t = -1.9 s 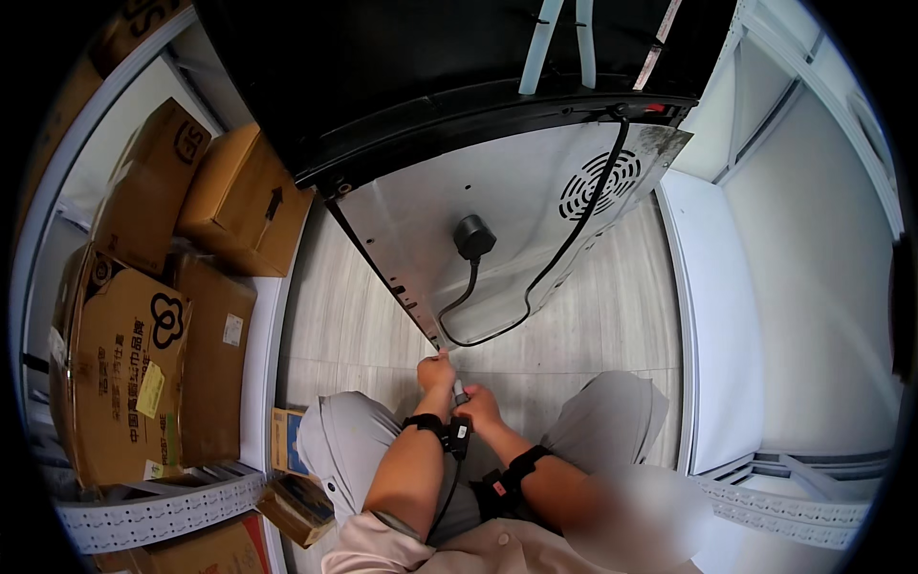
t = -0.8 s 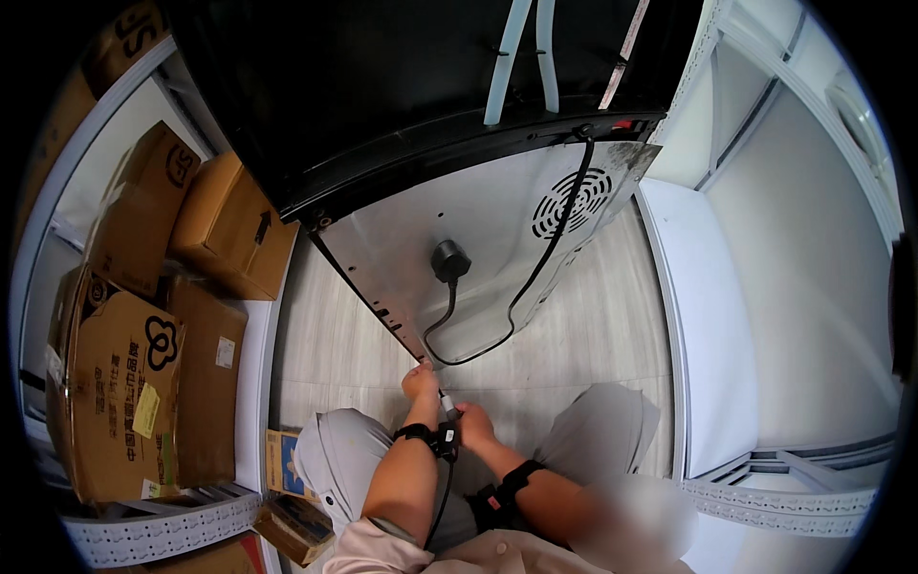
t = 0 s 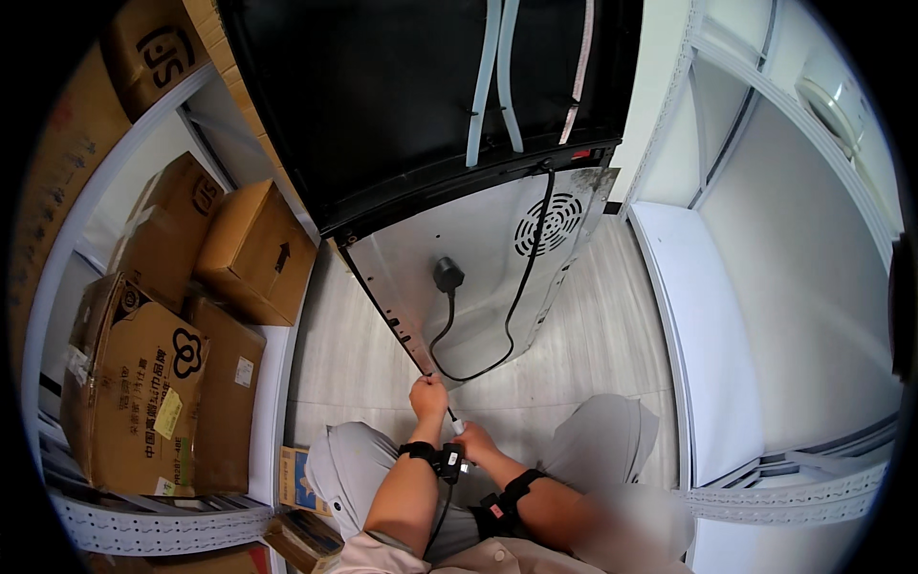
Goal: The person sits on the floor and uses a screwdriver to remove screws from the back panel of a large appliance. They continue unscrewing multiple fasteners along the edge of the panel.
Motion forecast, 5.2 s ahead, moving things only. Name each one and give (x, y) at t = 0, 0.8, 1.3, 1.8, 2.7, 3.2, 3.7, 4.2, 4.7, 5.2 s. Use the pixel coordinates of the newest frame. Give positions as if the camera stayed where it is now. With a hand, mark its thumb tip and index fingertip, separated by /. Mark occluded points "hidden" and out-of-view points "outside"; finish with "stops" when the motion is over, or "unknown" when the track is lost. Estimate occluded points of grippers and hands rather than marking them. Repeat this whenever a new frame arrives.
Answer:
screwdriver with grey and white handle: (456, 423) (427, 422) (472, 414) (497, 402) (451, 414) (449, 415) (451, 421) (446, 426) (462, 422) (457, 427)
left hand: (435, 374)/(435, 385) (358, 349)/(371, 361) (393, 365)/(402, 384) (442, 351)/(457, 369) (397, 357)/(413, 364) (395, 356)/(410, 363) (409, 356)/(423, 368) (426, 385)/(432, 391) (441, 387)/(438, 388) (435, 390)/(432, 390)
right hand: (450, 440)/(460, 435) (431, 447)/(430, 437) (461, 444)/(459, 431) (492, 434)/(486, 413) (460, 442)/(457, 422) (459, 444)/(456, 406) (455, 454)/(442, 434) (442, 445)/(454, 421) (466, 437)/(468, 428) (461, 442)/(461, 435)

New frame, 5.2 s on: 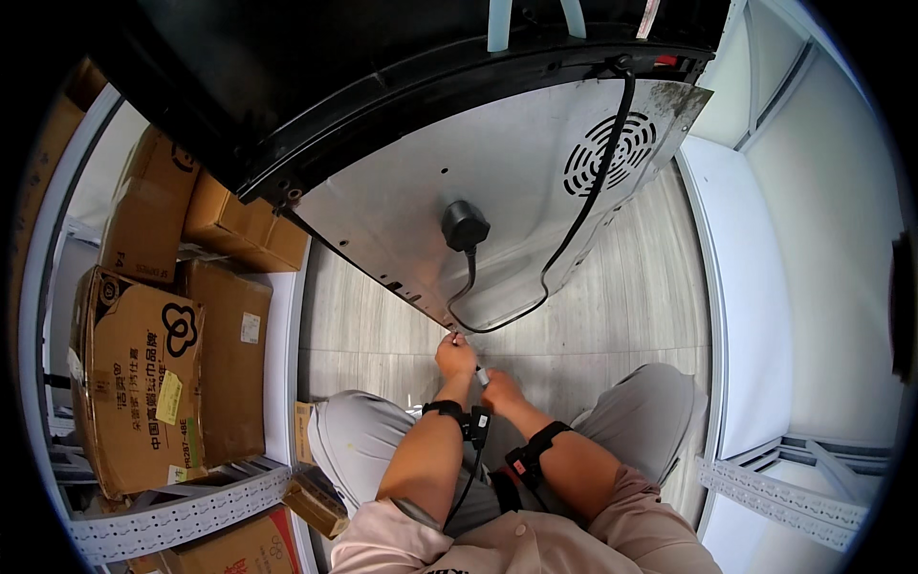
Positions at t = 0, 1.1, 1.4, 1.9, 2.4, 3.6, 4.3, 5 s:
left hand: (458, 334)/(455, 333) (461, 339)/(458, 349) (466, 336)/(461, 349) (468, 344)/(463, 353) (473, 341)/(470, 351) (475, 340)/(468, 348) (471, 334)/(470, 343) (459, 320)/(462, 332)
right hand: (486, 392)/(486, 383) (476, 384)/(485, 380) (485, 401)/(497, 399) (479, 393)/(482, 393) (488, 385)/(490, 388) (485, 373)/(497, 373) (484, 375)/(493, 373) (487, 371)/(482, 374)

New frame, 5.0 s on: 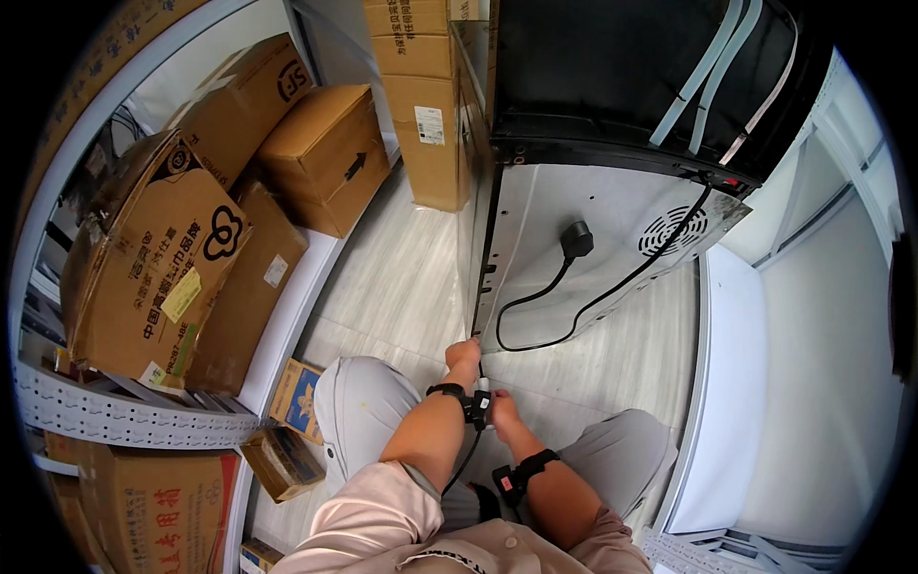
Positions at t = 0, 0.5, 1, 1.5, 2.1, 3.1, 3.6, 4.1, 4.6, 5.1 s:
screwdriver with grey and white handle: (483, 383) (490, 382) (489, 388) (517, 386) (554, 383) (546, 400) (544, 400) (539, 399) (532, 402) (526, 402)
left hand: (473, 339)/(472, 350) (475, 338)/(475, 349) (474, 339)/(475, 350) (478, 343)/(476, 352) (527, 360)/(537, 367) (488, 337)/(502, 347) (482, 343)/(500, 343) (470, 333)/(482, 326) (468, 333)/(484, 338) (480, 336)/(487, 338)
right hand: (488, 389)/(482, 392) (496, 389)/(496, 395) (493, 396)/(496, 401) (529, 397)/(538, 395) (558, 403)/(558, 402) (553, 421)/(558, 413) (551, 421)/(556, 413) (547, 422)/(553, 414) (543, 424)/(549, 414) (539, 421)/(536, 420)

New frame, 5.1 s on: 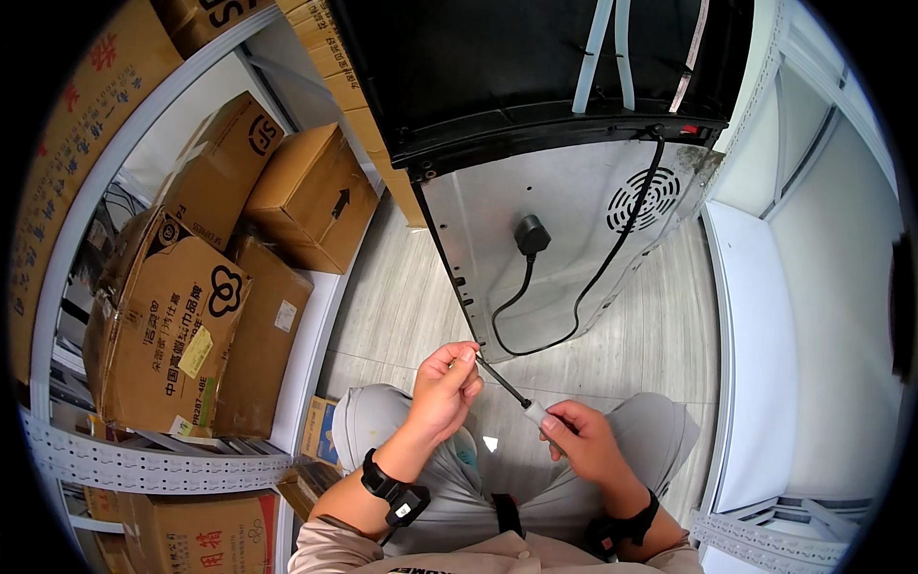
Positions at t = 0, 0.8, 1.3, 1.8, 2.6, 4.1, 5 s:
screwdriver with grey and white handle: (529, 406) (498, 395) (500, 395) (496, 394) (496, 391) (495, 387) (502, 386)
left hand: (468, 348)/(477, 349) (484, 348)/(485, 351) (484, 349)/(485, 350) (482, 346)/(483, 350) (486, 352)/(487, 358) (485, 353)/(490, 361) (482, 343)/(487, 351)
right hand: (544, 424)/(543, 423) (495, 409)/(501, 407) (500, 409)/(504, 406) (497, 408)/(500, 406) (493, 412)/(513, 402) (492, 402)/(505, 401) (501, 403)/(516, 395)

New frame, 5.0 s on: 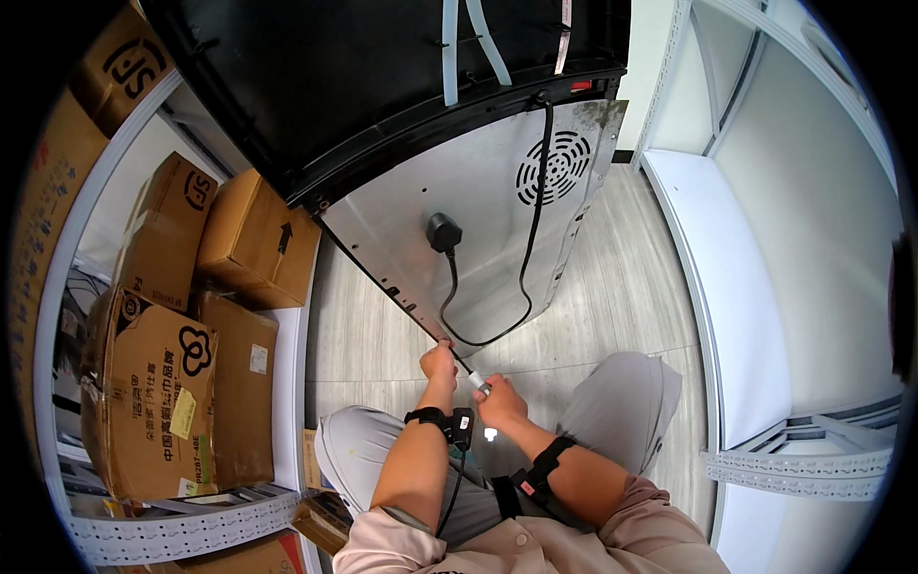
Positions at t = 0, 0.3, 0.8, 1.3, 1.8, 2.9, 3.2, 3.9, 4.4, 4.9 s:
screwdriver with grey and white handle: (475, 377) (474, 377) (480, 384) (479, 384) (479, 383) (464, 370) (452, 381) stops
left hand: (446, 341)/(453, 347) (446, 341)/(452, 347) (447, 341)/(453, 347) (441, 343)/(450, 350) (438, 358)/(450, 352) (374, 330)/(398, 340) (362, 334)/(388, 340) (372, 334)/(386, 333) (376, 334)/(387, 337) (397, 332)/(409, 339)
right hand: (478, 395)/(491, 383) (479, 396)/(491, 382) (486, 403)/(498, 389) (484, 401)/(497, 389) (484, 399)/(496, 389) (478, 397)/(484, 376) (469, 406)/(474, 387) (471, 407)/(476, 387) (467, 407)/(472, 385) (464, 401)/(465, 397)

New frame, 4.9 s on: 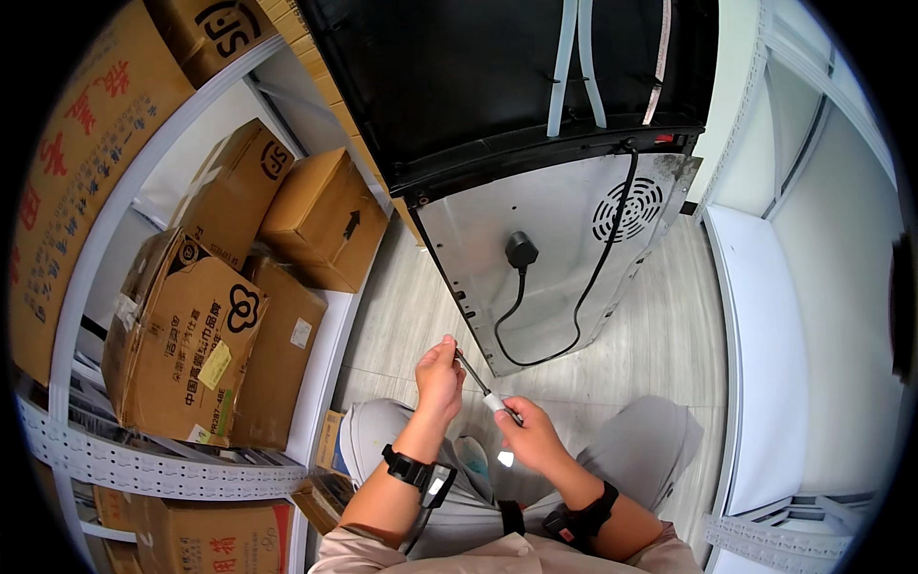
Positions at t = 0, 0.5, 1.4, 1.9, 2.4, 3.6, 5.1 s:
screwdriver with grey and white handle: (489, 396) (503, 401) stops
left hand: (448, 336)/(457, 345) (485, 354)/(488, 357) (487, 356)/(488, 355) (488, 359)/(490, 359) (485, 351)/(488, 352) stops
right hand: (497, 414)/(498, 411) (503, 415)/(508, 412) (507, 410)/(515, 401) stops

